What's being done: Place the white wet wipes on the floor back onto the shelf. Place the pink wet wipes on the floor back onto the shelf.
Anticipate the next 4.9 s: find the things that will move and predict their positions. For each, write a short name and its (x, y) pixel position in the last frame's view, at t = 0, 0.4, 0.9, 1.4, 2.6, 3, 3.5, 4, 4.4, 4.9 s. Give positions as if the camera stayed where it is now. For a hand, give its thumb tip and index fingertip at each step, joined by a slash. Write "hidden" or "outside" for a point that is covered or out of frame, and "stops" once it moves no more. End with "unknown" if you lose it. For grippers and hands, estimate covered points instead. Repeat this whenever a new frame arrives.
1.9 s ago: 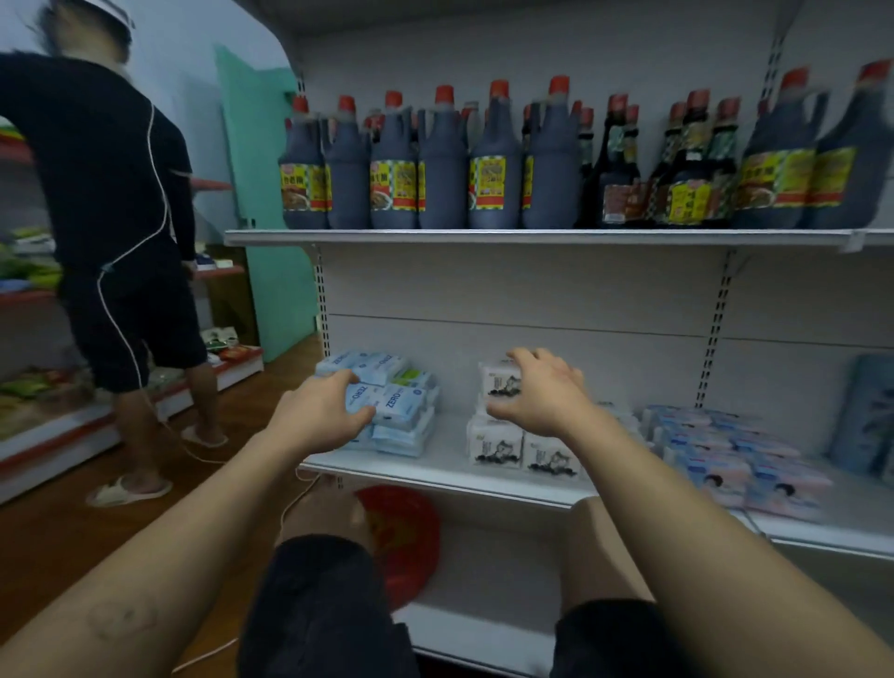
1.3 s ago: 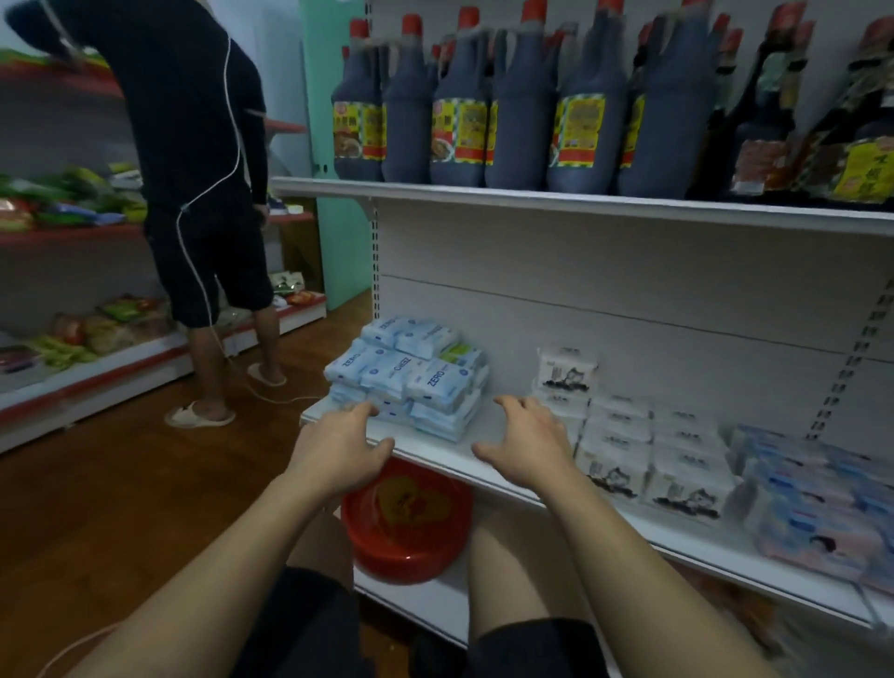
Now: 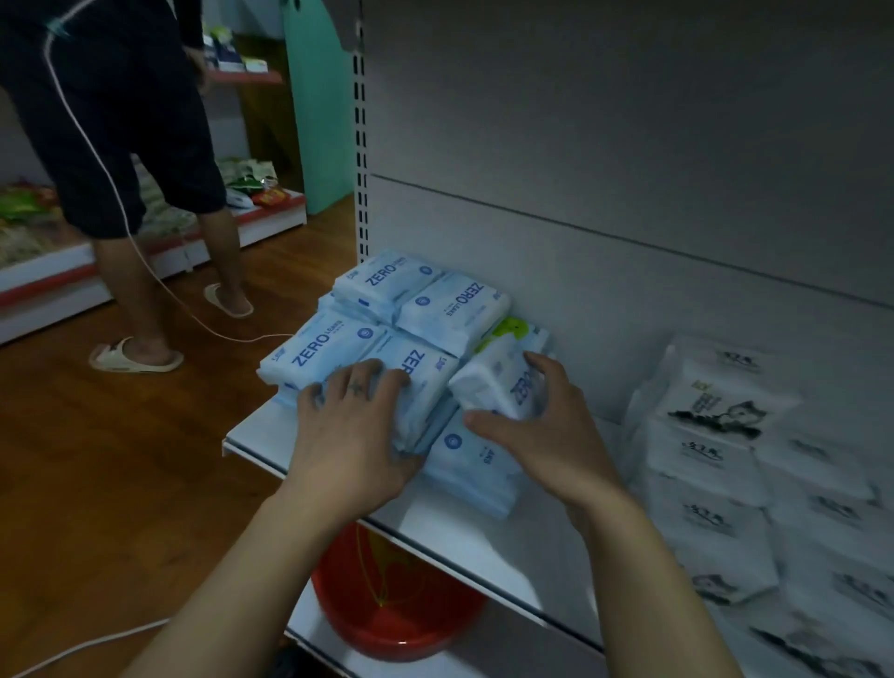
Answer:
light blue wipes pack with green circles: (499, 380) (507, 386) (459, 337) (542, 375) (538, 390) (556, 375) (480, 464) (585, 377) (539, 366) (501, 351)
light blue wipes pack with green circles: (416, 375) (416, 375) (416, 375) (416, 375) (432, 361) (427, 305) (443, 385) (501, 391) (519, 415) (471, 394)
light blue wipes pack with green circles: (319, 350) (319, 350) (319, 350) (319, 350) (319, 350) (319, 350) (319, 350) (319, 350) (319, 350) (342, 349)
left hand: (433, 456)/(408, 377) (513, 439)/(487, 344) (439, 342)/(419, 311) (527, 377)/(559, 335) (435, 313)/(430, 346) (435, 318)/(384, 294) (494, 371)/(489, 377) (504, 433)/(464, 303) (516, 443)/(497, 315) (351, 389)/(320, 325)
right hand: (462, 415)/(512, 350) (556, 357)/(493, 372) (488, 385)/(500, 344) (533, 391)/(542, 329) (569, 354)/(587, 346) (602, 351)/(590, 328) (501, 419)/(495, 396) (552, 378)/(582, 337) (513, 451)/(532, 362) (469, 420)/(500, 334)

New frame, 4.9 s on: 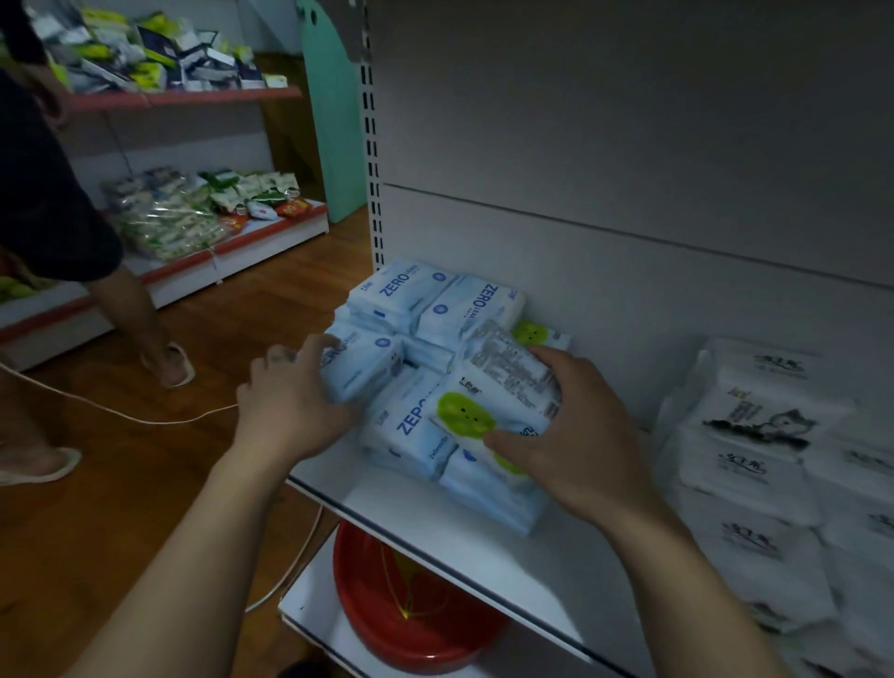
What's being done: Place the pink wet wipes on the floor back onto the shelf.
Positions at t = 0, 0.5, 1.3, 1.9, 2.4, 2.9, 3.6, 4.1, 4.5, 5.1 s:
light blue wipes pack with green circles: (517, 363) (536, 362) (580, 376) (592, 378) (624, 392) (642, 386) (658, 454) (657, 531) (650, 479) (652, 474)
light blue wipes pack with green circles: (486, 408) (506, 411) (547, 374) (577, 393) (623, 419) (630, 429) (639, 441) (615, 498) (610, 454) (615, 443)
light blue wipes pack with green circles: (356, 363) (388, 407) (512, 437) (594, 481) (610, 477) (598, 455) (612, 456) (545, 406) stops
left hand: (366, 403)/(334, 339) (358, 301)/(381, 377) (486, 448)/(477, 385) (571, 509)/(547, 357) (605, 519)/(606, 369) (590, 437)/(543, 381) (626, 516)/(584, 355) (563, 476)/(526, 351) (565, 476)/(535, 353) (565, 475)/(533, 353)
right hand: (485, 437)/(515, 346) (510, 423)/(540, 351) (553, 446)/(563, 361) (653, 452)/(620, 390) (590, 527)/(616, 340) (575, 433)/(628, 388) (620, 353)/(608, 416) (598, 443)/(611, 396) (621, 378)/(631, 372) (602, 386)/(608, 379)

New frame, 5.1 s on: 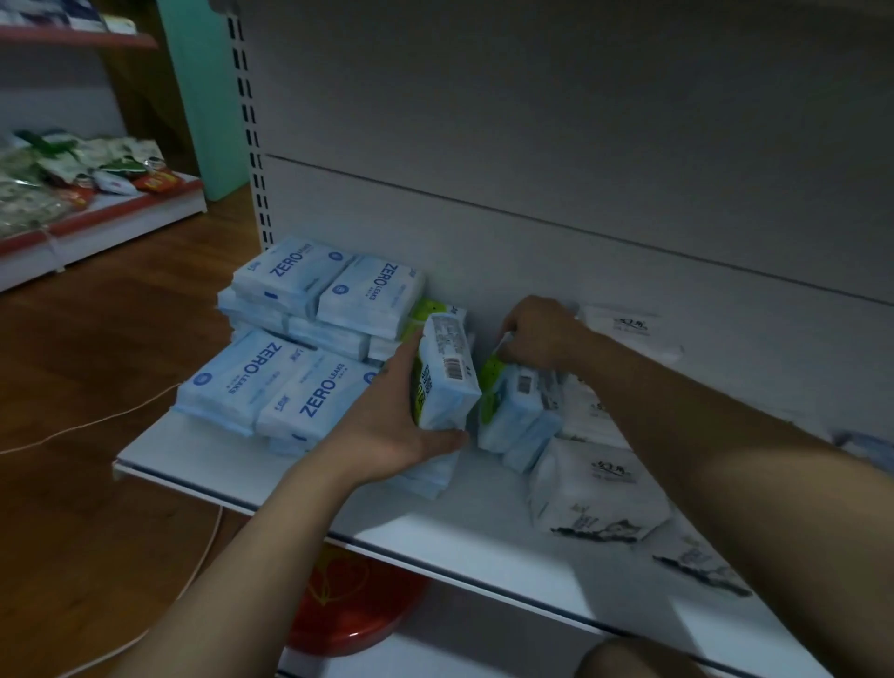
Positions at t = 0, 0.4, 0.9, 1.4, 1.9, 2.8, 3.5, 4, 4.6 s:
light blue wipes pack with green circles: (539, 426) (529, 450) (530, 435) (532, 433) (536, 420) (549, 379) stops
light blue wipes pack with green circles: (508, 403) (494, 415) (494, 402) (495, 404) (520, 361) stops
light blue wipes pack with green circles: (446, 370) (450, 373) (452, 369) (448, 370) (483, 362) (492, 359) (490, 354) stops
light blue wipes pack with green circles: (376, 427) (376, 427) (376, 427) (376, 427) (376, 427) (376, 427) (425, 413) (410, 407) (415, 355)
left hand: (466, 435)/(433, 327) (472, 439)/(434, 325) (472, 437)/(434, 323) (471, 438)/(432, 323) (507, 426)/(450, 308) (466, 421)/(443, 371) (434, 424)/(420, 359) (422, 467)/(400, 377) (386, 372)/(366, 353)
right hand: (496, 354)/(502, 348) (494, 454)/(474, 378) (493, 398)/(500, 356) (523, 412)/(498, 373) (457, 349)/(469, 298) (489, 330)/(499, 278) (446, 365)/(460, 348) (427, 421)/(429, 375) (428, 379)/(447, 362)

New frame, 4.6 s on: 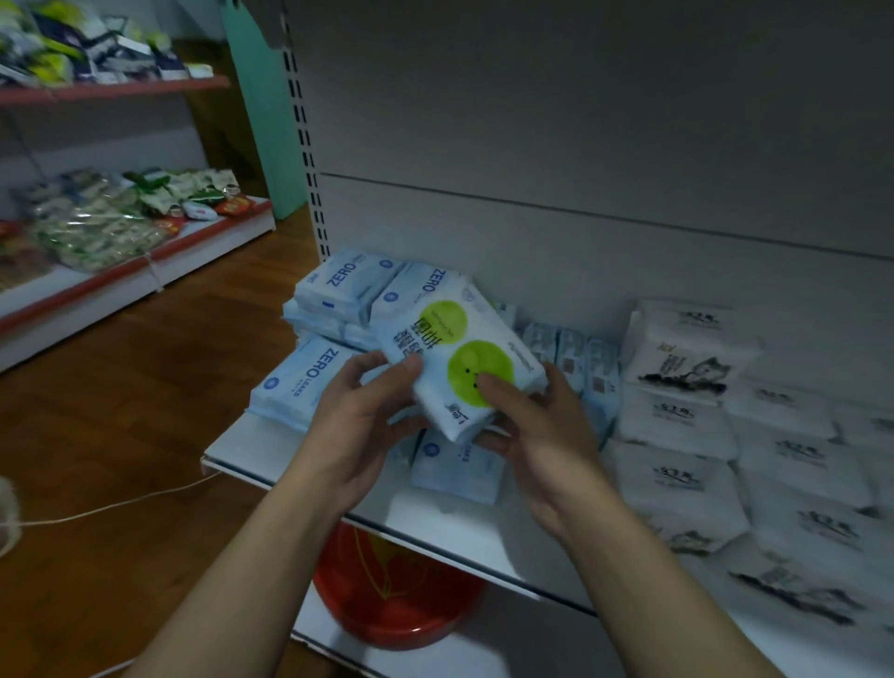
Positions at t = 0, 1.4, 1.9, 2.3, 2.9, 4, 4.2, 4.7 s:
light blue wipes pack with green circles: (461, 356) (485, 453) (430, 474) (494, 429) (487, 389) stops
light blue wipes pack with green circles: (458, 468) (375, 416) (446, 403) (498, 472) (483, 433) (483, 411) stops
light blue wipes pack with green circles: (367, 397) (367, 397) (367, 397) (367, 397) (399, 399) (399, 429) (422, 413) (485, 469)
left hand: (433, 374)/(415, 356) (358, 366)/(334, 349) (444, 418)/(394, 353) (502, 508)/(481, 386) (416, 463)/(391, 381) (384, 446)/(372, 413) (404, 449)/(395, 410) (413, 451)/(392, 409)
right hand: (474, 380)/(494, 363) (559, 385)/(548, 368) (508, 409)/(486, 406) (495, 516)/(496, 364) (492, 435)/(492, 357) (416, 421)/(441, 363) (435, 404)/(472, 356) (490, 442)/(482, 413)

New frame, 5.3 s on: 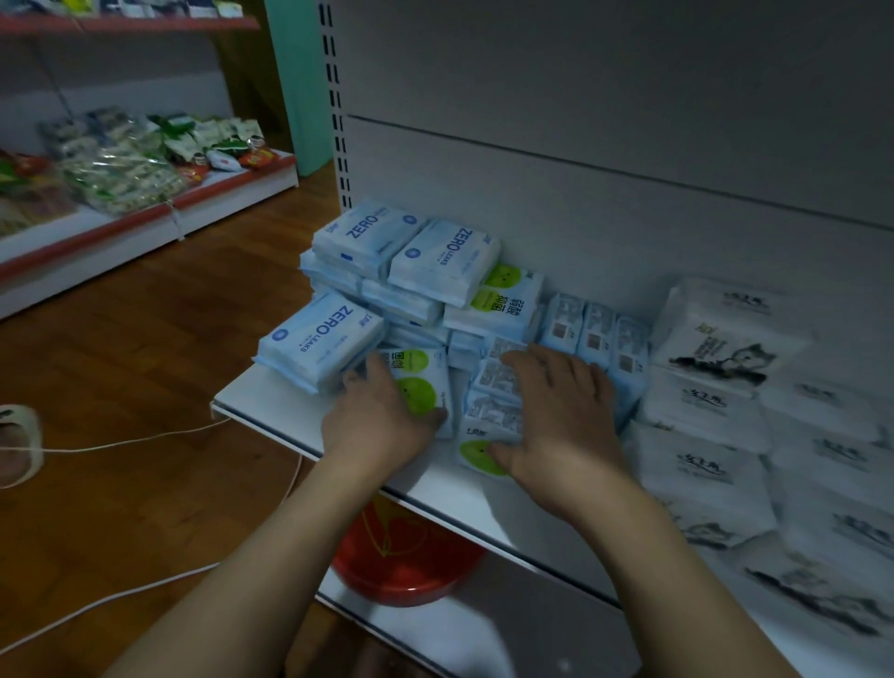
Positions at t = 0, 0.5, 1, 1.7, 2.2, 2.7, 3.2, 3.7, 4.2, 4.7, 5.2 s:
light blue wipes pack with green circles: (492, 433) (501, 438) (499, 435) (489, 435) (547, 443) (547, 443) (547, 443) (547, 443) (547, 443) (482, 453) (505, 447)
light blue wipes pack with green circles: (416, 387) (408, 377) (433, 354) (422, 330) stops
light blue wipes pack with green circles: (320, 338) (320, 338) (320, 338) (268, 300) (281, 336) (377, 401) (387, 376) (390, 385) (416, 358) stops
light blue wipes pack with green circles: hidden hidden hidden (328, 341) (328, 341) (328, 341) (323, 337) (263, 382) (307, 461) (352, 388) (405, 409)
left hand: (444, 407)/(381, 358) (373, 387)/(400, 344) (391, 350)/(385, 304) (281, 323)/(264, 323) (236, 344)/(298, 356) (285, 382)/(264, 351) (342, 368)/(301, 327) (187, 346)/(251, 386) (339, 391)/(302, 411) (338, 415)/(339, 358) (408, 437)/(366, 304)
right hand: (477, 438)/(499, 344) (484, 447)/(522, 341) (486, 446)/(520, 343) (462, 434)/(505, 327) (360, 380)/(398, 291) (401, 393)/(406, 356) (425, 355)/(409, 333) (421, 376)/(414, 325) (285, 472)/(306, 337) (424, 386)/(437, 346) (483, 382)/(501, 323)

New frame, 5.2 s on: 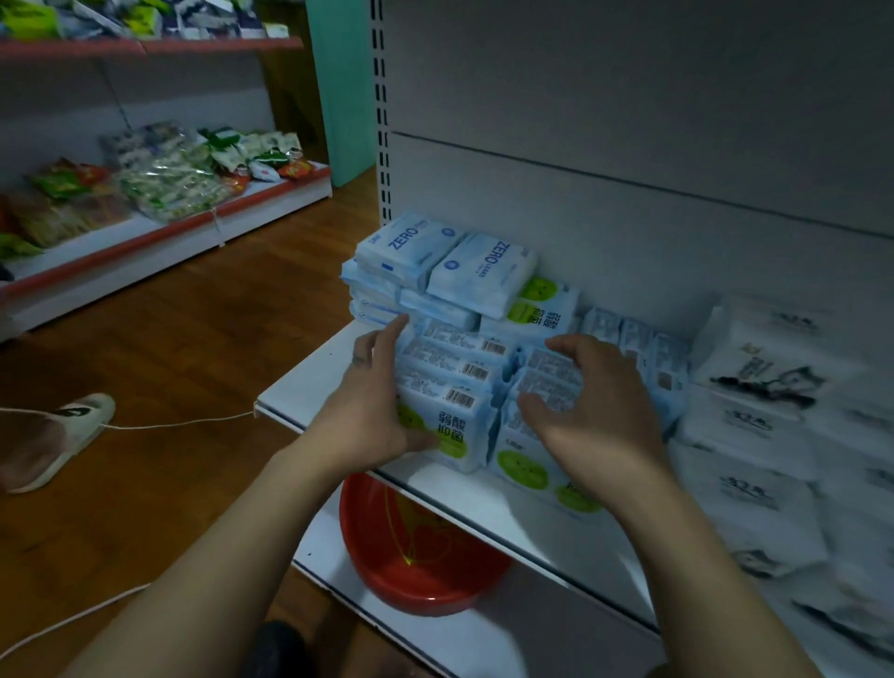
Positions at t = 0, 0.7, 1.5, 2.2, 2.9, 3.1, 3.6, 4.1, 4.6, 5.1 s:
light blue wipes pack with green circles: (482, 274) (482, 274) (464, 301) (349, 341) (389, 330) (389, 328) (383, 329) hidden hidden hidden
light blue wipes pack with green circles: (409, 249) (409, 249) (409, 249) (409, 249) (409, 249) (409, 249) (398, 243) (446, 303) (427, 345) (400, 297)
left hand: (444, 444)/(407, 313) (438, 417)/(412, 302) (426, 322)/(391, 263) (325, 362)/(318, 322) (386, 340)/(352, 314) (381, 313)/(345, 279) (376, 317)/(354, 282) (401, 309)/(396, 283) (427, 324)/(413, 264) (356, 294)/(349, 262)
right hand: (522, 393)/(542, 336) (480, 341)/(511, 286) (495, 315)/(480, 304) (481, 379)/(491, 333) (463, 360)/(478, 305) (424, 316)/(449, 263) (403, 264)/(417, 226) (486, 309)/(471, 302) (419, 365)/(454, 301) (474, 340)/(495, 297)

